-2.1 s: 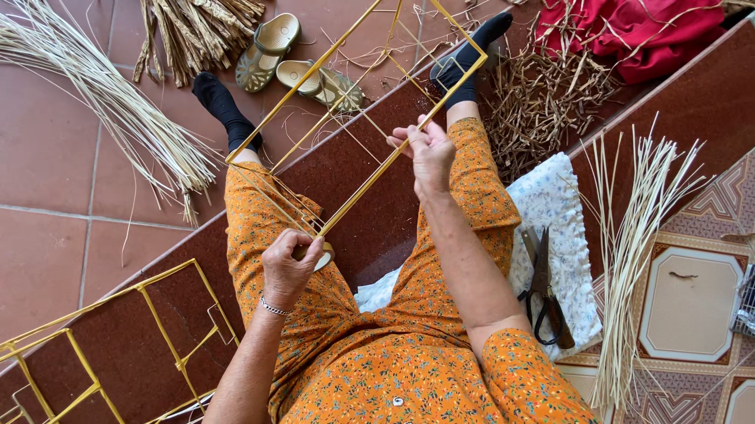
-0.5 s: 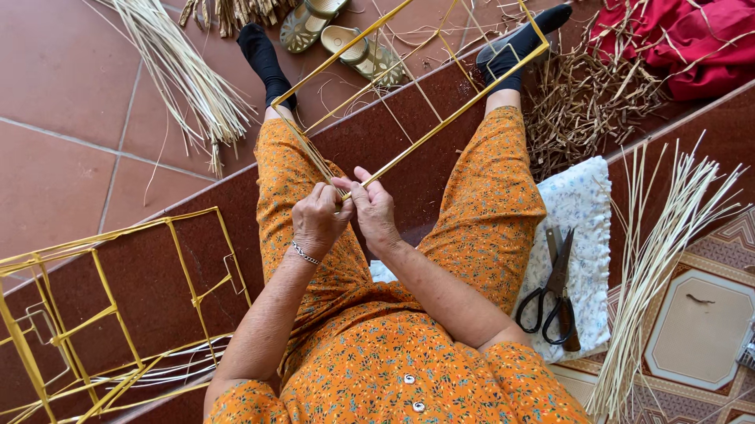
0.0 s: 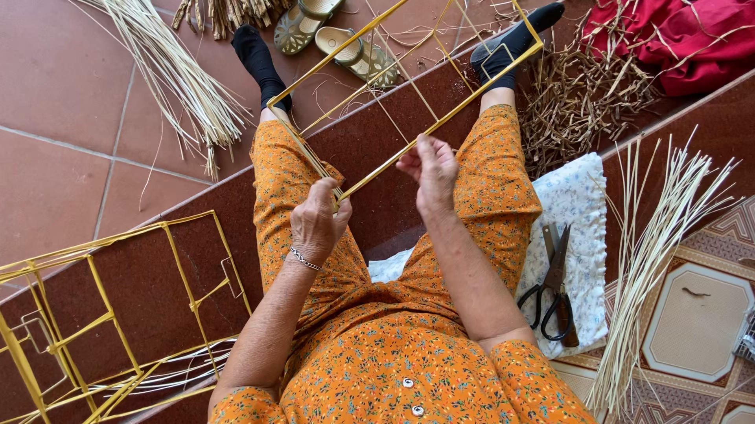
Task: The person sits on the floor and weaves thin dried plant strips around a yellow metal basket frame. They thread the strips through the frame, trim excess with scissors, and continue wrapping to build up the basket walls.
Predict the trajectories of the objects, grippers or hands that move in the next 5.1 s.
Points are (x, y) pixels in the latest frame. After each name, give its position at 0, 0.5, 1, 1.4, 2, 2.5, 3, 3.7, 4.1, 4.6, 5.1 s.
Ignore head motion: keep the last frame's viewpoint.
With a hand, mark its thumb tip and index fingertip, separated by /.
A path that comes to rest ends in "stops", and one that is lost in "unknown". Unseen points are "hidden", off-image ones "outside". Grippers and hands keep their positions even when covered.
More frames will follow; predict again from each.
yellow wire basket frame: (395, 80) (401, 80) (402, 84) (409, 81) (407, 79) (409, 73) (408, 74) (411, 65) stops
roll of yellow tape: hidden (346, 221) (346, 211) (347, 210) (349, 208) (354, 203) (356, 208) (366, 209) (363, 212) (371, 207) (398, 202)
left hand: (343, 195)/(335, 188) (351, 200)/(351, 197) (353, 202)/(348, 198) (350, 198)/(345, 195) (351, 195)/(346, 193) (354, 193)/(348, 193) (355, 193)/(349, 194) (362, 190)/(358, 186) (362, 191)/(357, 187) (369, 187)/(362, 184) (395, 180)/(394, 173)
right hand: (421, 138)/(419, 141) (437, 127)/(439, 129) (415, 141)/(399, 142) (352, 187)/(341, 186) (453, 108)/(439, 115) (506, 63)/(490, 66) (520, 50)/(503, 55) (429, 114)/(410, 118) (373, 167)/(353, 172) (369, 169)/(360, 184) (398, 157)/(390, 174)

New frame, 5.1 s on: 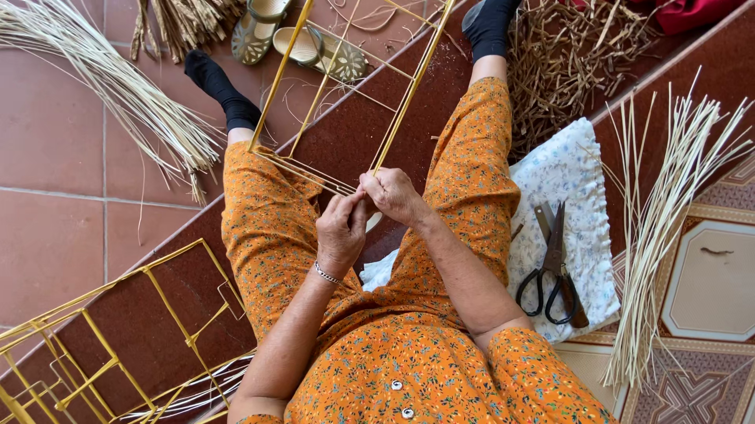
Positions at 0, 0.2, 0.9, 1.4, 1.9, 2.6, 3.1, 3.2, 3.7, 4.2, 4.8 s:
yellow wire basket frame: (354, 82) (357, 85) (340, 100) (338, 104) (346, 93) (283, 127) (331, 109) (336, 107) (350, 105) (337, 107) (329, 118)
roll of yellow tape: (370, 219) (368, 220) (333, 236) (341, 233) (344, 227) (271, 212) (384, 199) (393, 198) (309, 211) (203, 222) (201, 226)
left hand: (364, 197)/(361, 190) (364, 200)/(360, 196) (340, 250)/(336, 250) (346, 230)/(348, 240) (350, 222)/(347, 241) (268, 231)/(278, 218) (356, 206)/(378, 189) (367, 200)/(383, 190) (290, 201)/(296, 212) (214, 214)/(196, 216) (220, 219)/(197, 223)
right hand: (364, 172)/(361, 189) (360, 177)/(353, 188) (351, 193)/(348, 207) (347, 199)/(352, 207) (328, 222)/(334, 215) (311, 136)/(316, 148) (495, 126)/(478, 144) (483, 142)/(466, 150) (467, 155)/(456, 148) (459, 154)/(449, 150) (458, 150)/(450, 148)

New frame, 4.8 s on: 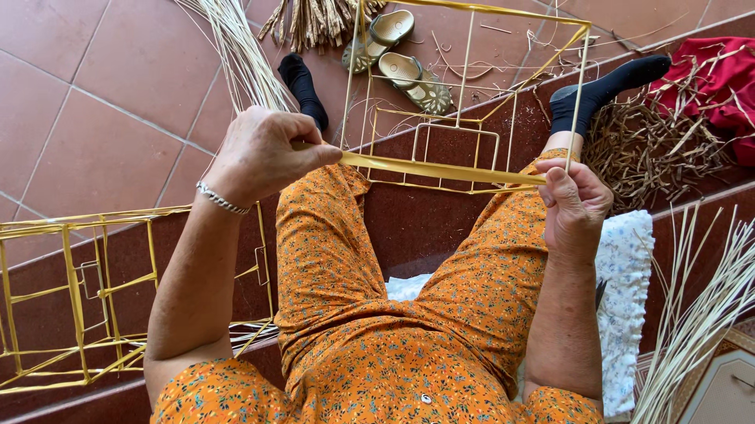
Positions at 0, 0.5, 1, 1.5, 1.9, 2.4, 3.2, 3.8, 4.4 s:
roll of yellow tape: (316, 153) (314, 147) (314, 151) (361, 192) (394, 208) stops
left hand: (335, 153)/(313, 151) (340, 149)/(320, 143) (341, 150)/(332, 131) (432, 208)/(420, 209) (466, 225)/(449, 230) (462, 220)/(446, 223) (460, 213)/(449, 216) stops
right hand: (559, 169)/(548, 167) (558, 170)/(546, 167) (559, 169)/(548, 165) (616, 69)/(624, 79) (578, 77)/(597, 71) (519, 134)/(545, 106) (496, 169)/(487, 161) (492, 177)/(477, 178) (461, 206)/(449, 207)

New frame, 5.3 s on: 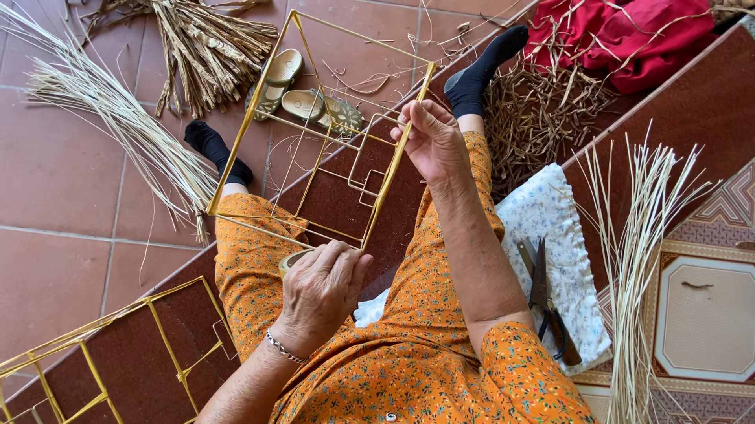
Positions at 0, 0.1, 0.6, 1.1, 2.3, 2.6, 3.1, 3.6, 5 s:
yellow wire basket frame: (324, 135) (325, 135) (327, 133) (320, 135) (316, 130) (316, 130) (317, 136) (315, 146) (314, 147)
roll of yellow tape: (297, 263) (298, 261) (296, 262) (291, 265) (281, 264) (282, 264) (280, 269) hidden (340, 272)
left hand: (369, 257)/(360, 256) (370, 258)/(360, 256) (370, 259)/(358, 256) (364, 253)/(354, 259) (365, 252)/(351, 252) (364, 251)/(351, 249) (364, 249)/(347, 244) (357, 272)/(331, 250) (352, 260)/(339, 254)
right hand: (420, 105)/(414, 106) (421, 100)/(414, 102) (448, 67)/(433, 74) (418, 126)/(389, 135) (391, 171)/(390, 154) (384, 196)/(358, 196) (367, 210)/(359, 203) (366, 221)/(359, 211) (325, 255)/(333, 245)

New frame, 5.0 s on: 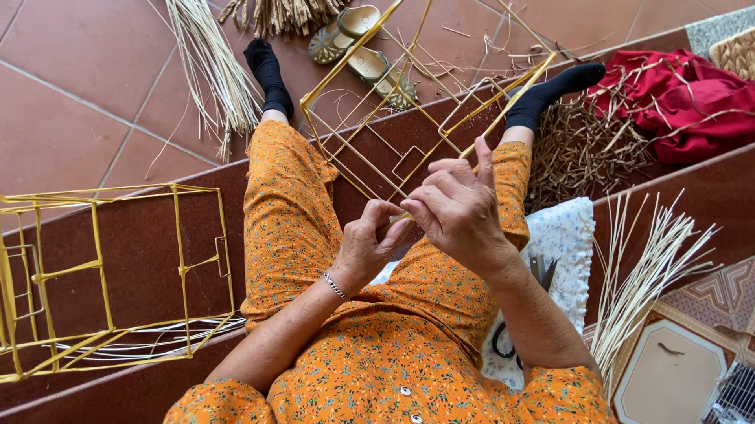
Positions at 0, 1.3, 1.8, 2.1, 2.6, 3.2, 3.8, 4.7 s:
yellow wire basket frame: (425, 100) (411, 94) (412, 96) (408, 100) (421, 104) (419, 92) (422, 97) (435, 119)
roll of yellow tape: (389, 228) (499, 152) (458, 158) (394, 156) (299, 151) (264, 139) (291, 177) (384, 243)
left hand: (406, 222)/(394, 212) (479, 153)/(485, 155) (470, 153)/(463, 161) (390, 138)/(382, 157) (285, 135)/(285, 142) (283, 136)/(262, 133) (305, 164)/(301, 163) (389, 233)/(378, 238)
right hand: (404, 202)/(414, 196) (545, 121)/(542, 133) (529, 149)/(532, 153) (526, 151)/(530, 153) (525, 154)/(530, 154) (519, 152)/(524, 152) (544, 127)/(548, 123) (520, 111)/(543, 96)

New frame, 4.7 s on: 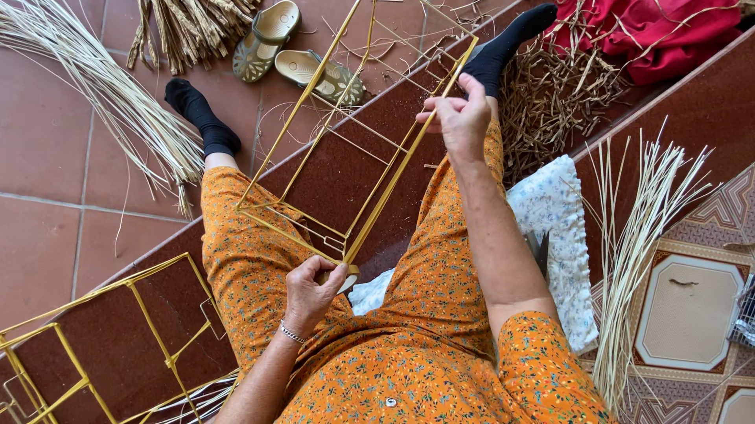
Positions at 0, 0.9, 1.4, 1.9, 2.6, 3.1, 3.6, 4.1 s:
yellow wire basket frame: (354, 135) (347, 143) (342, 150) (339, 158) (338, 161) (336, 154) (337, 151) (342, 146)
left hand: (344, 266)/(335, 274) (342, 268)/(336, 275) (344, 267)/(335, 272) (346, 269)/(335, 272) (343, 266)/(340, 264) (345, 262)/(343, 253) (348, 259)/(344, 248) (351, 258)/(344, 254)
right hand: (441, 99)/(462, 75) (395, 165)/(399, 143) (367, 210)/(374, 184) (342, 250)/(351, 224) (374, 201)/(373, 205) (357, 234)/(350, 224) (353, 238)/(340, 244) (383, 174)/(375, 180)

